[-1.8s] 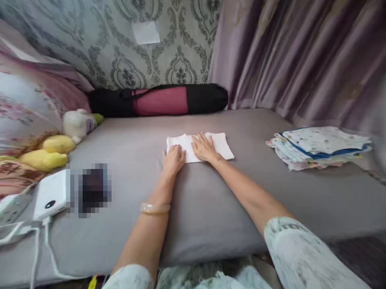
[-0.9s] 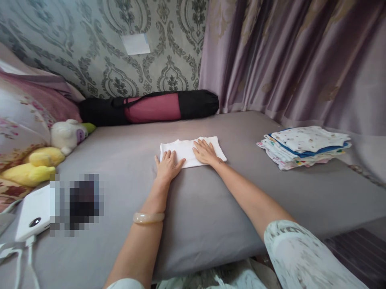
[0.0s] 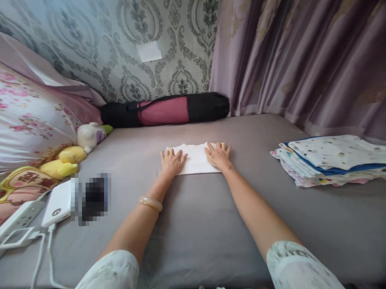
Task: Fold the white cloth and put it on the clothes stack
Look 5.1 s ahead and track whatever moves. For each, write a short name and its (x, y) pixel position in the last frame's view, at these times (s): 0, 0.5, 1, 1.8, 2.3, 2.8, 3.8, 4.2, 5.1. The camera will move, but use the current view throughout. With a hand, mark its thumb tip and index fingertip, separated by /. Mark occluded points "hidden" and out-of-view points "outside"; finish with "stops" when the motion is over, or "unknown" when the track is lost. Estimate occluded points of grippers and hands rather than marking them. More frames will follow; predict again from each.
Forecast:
white cloth: (195, 158) (195, 158) (198, 158) (198, 129) (198, 154) (200, 157) (196, 156) stops
left hand: (187, 155)/(181, 153) (177, 147)/(177, 147) (175, 152)/(175, 150) (164, 126)/(165, 124) (167, 162)/(172, 162) (180, 153)/(179, 151) (190, 149)/(185, 147) (183, 149)/(177, 147) (196, 159)/(188, 151)
right hand: (206, 149)/(208, 144) (223, 146)/(217, 146) (224, 145)/(217, 146) (230, 126)/(222, 122) (228, 158)/(220, 158) (211, 145)/(208, 143) (204, 150)/(206, 144) (211, 148)/(216, 143) (200, 157)/(202, 149)

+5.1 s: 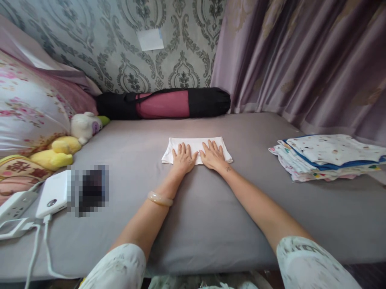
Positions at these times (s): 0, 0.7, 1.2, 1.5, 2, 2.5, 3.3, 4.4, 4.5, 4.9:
left hand: (197, 153)/(188, 145) (183, 149)/(178, 145) (178, 148)/(177, 148) (165, 149)/(165, 143) (161, 146)/(163, 140) (154, 145)/(155, 139) (156, 144)/(157, 138) (185, 150)/(185, 144) (186, 150)/(186, 144) (188, 151)/(187, 145)
right hand: (201, 151)/(203, 144) (189, 146)/(192, 139) (187, 147)/(190, 141) (180, 146)/(183, 140) (178, 145)/(181, 140) (171, 147)/(174, 141) (163, 147)/(166, 141) (192, 144)/(193, 138) (196, 144)/(198, 138) (197, 146)/(198, 140)

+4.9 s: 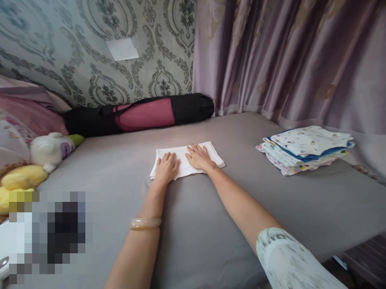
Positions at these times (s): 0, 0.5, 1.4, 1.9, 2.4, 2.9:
right hand: (187, 154)/(188, 147) (196, 149)/(202, 144) (201, 147)/(205, 142) (189, 155)/(189, 148) (179, 161)/(178, 153) (187, 153)/(187, 148)

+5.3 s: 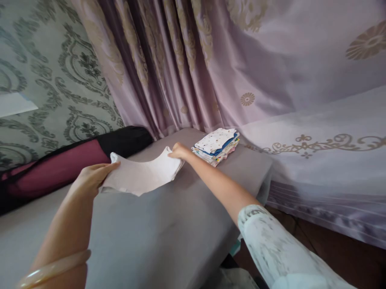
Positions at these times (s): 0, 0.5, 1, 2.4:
white cloth: (144, 174) (199, 141) (214, 130) (211, 141)
left hand: (122, 165)/(119, 167) (178, 139)/(174, 142) (201, 136)/(198, 140) (205, 153)/(199, 147)
right hand: (170, 156)/(172, 155) (214, 123)/(217, 119) (219, 108)/(225, 107) (226, 130)/(226, 131)

